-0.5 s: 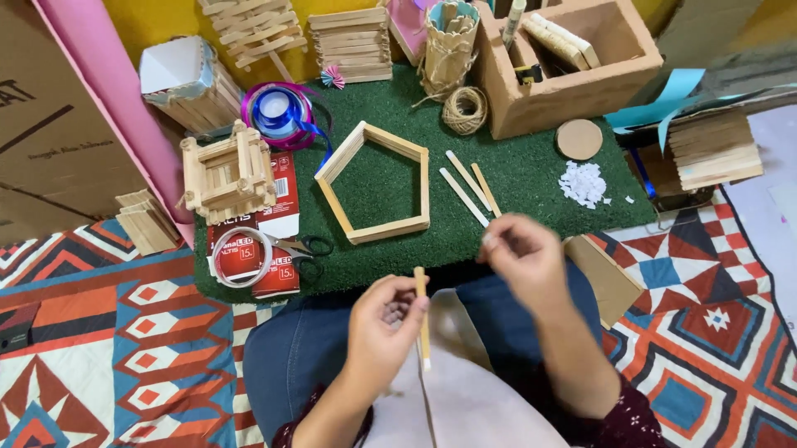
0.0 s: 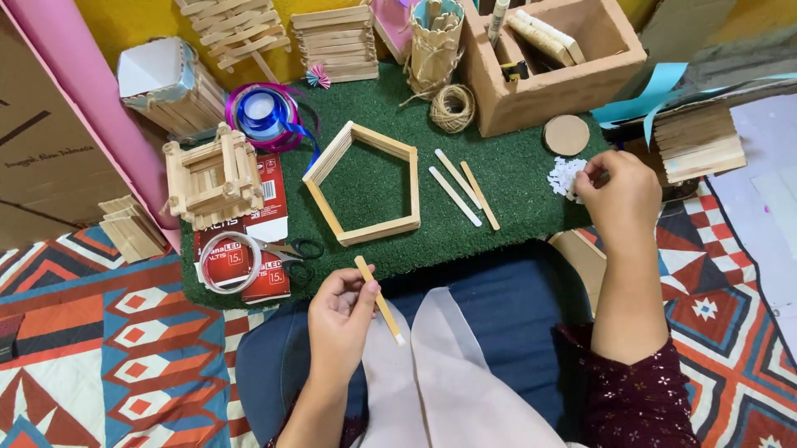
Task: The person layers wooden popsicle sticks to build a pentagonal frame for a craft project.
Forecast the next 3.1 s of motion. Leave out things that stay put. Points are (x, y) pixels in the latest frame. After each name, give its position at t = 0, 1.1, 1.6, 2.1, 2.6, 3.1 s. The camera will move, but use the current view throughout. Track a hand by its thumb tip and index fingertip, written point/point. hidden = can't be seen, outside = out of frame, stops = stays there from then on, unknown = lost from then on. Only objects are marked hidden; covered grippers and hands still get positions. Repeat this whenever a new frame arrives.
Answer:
wooden popsicle stick: (380, 300) (393, 304) (403, 308) (389, 301) (399, 313) (403, 313)
left hand: (374, 289)/(371, 277) (431, 294)/(429, 295) (442, 297)/(436, 299) (431, 294)/(426, 295) (433, 299)/(429, 299) (441, 298)/(437, 298)
right hand: (586, 177)/(592, 177) (436, 294)/(438, 280) (446, 298)/(453, 290) (441, 295)/(444, 284) (437, 305)/(443, 293) (448, 300)/(454, 291)

